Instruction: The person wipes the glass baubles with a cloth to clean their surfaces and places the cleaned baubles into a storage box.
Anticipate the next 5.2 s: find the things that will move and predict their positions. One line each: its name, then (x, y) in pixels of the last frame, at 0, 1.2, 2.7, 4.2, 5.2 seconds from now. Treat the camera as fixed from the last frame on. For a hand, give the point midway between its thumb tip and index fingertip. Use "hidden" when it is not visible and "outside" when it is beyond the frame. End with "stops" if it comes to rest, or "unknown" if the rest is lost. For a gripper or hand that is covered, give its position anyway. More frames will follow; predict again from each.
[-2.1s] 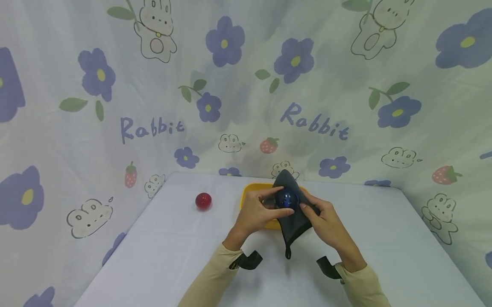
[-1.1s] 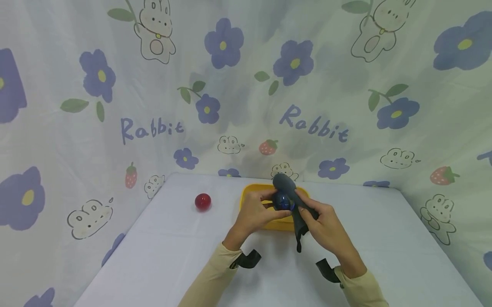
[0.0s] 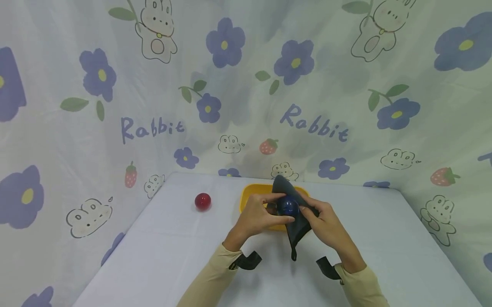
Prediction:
dark gray cloth: (298, 216) (297, 208) (295, 216) (293, 199) (295, 216)
left hand: (283, 209) (277, 199) (280, 203) stops

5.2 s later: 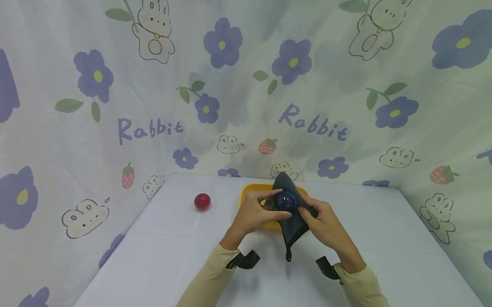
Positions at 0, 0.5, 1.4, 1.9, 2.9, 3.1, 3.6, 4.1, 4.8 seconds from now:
dark gray cloth: (294, 216) (292, 213) (295, 207) (294, 205) (290, 213) (290, 213) (295, 210) (292, 200) (297, 215)

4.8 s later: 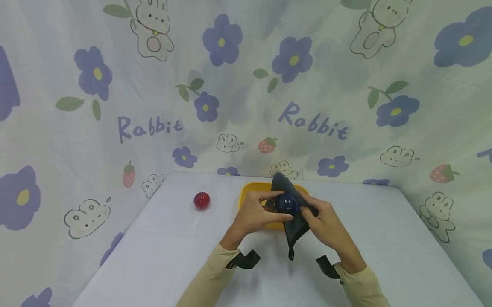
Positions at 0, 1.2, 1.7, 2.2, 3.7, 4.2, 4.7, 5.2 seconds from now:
blue glass bauble: (287, 205) (276, 194) (278, 201) (284, 205) (279, 196) (280, 200) (285, 206) (287, 208)
dark gray cloth: (298, 214) (292, 209) (289, 195) (295, 203) (294, 209) (291, 195) (292, 200) (298, 214)
left hand: (281, 207) (272, 193) (277, 205) (281, 211) (275, 196) (278, 203) (283, 211) (281, 209)

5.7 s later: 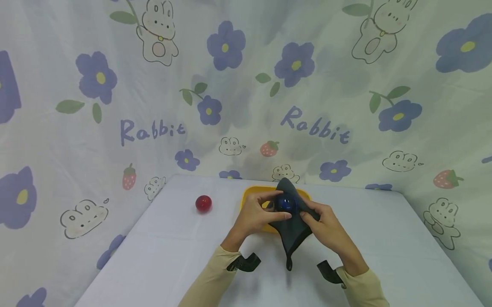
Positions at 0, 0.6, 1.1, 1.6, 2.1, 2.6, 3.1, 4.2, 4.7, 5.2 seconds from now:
blue glass bauble: (286, 204) (282, 200) (282, 200) (282, 200) (278, 193) (273, 189) (271, 188) (269, 195) (272, 198) (273, 198)
dark gray cloth: (294, 218) (295, 216) (297, 215) (299, 213) (304, 207) (309, 202) (313, 200) stops
left hand: (279, 206) (277, 203) (276, 205) (273, 204) (268, 199) (264, 194) (261, 193) (260, 201) stops
right hand: (290, 206) (292, 205) (293, 205) (297, 201) (309, 195) (319, 191) (324, 190) stops

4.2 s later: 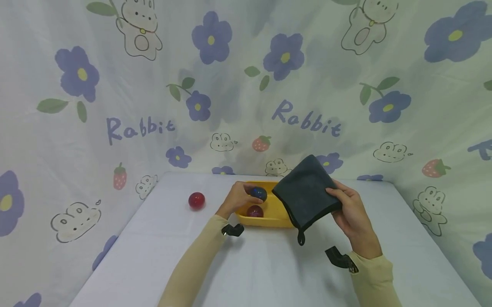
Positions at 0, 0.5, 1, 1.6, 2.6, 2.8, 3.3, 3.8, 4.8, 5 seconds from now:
blue glass bauble: (258, 194) (261, 197) (262, 197) (269, 194) stops
red glass bauble: (197, 200) (197, 200) (197, 200) (197, 200) (197, 200) (197, 200) (198, 200) (199, 202) (220, 196) (227, 194)
left hand: (253, 197) (255, 199) (255, 199) (231, 184) (183, 196) (186, 199) (187, 200) (189, 203) (213, 197) (220, 195)

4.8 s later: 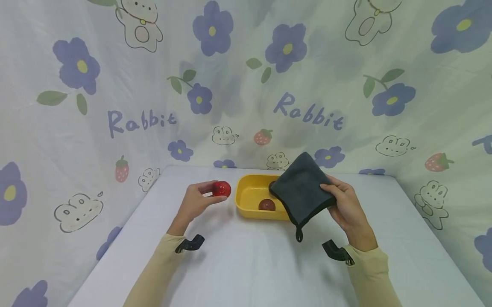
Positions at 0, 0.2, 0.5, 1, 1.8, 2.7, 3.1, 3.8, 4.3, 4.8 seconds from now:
red glass bauble: (221, 189) (228, 187) (239, 185) (256, 186) (271, 192) (269, 192) (268, 190) (270, 194) (273, 198) (275, 199)
dark gray cloth: (304, 190) (303, 190) (301, 191) (296, 193) (288, 199) (284, 200) (283, 198) (279, 187) (279, 190) (286, 207)
left hand: (214, 191) (222, 189) (233, 186) (250, 188) (266, 195) (263, 194) (263, 192) (267, 199) stops
right hand: (312, 178) (311, 179) (310, 179) (304, 181) (282, 189) (275, 194) (275, 195) (272, 195) (274, 195) (278, 194)

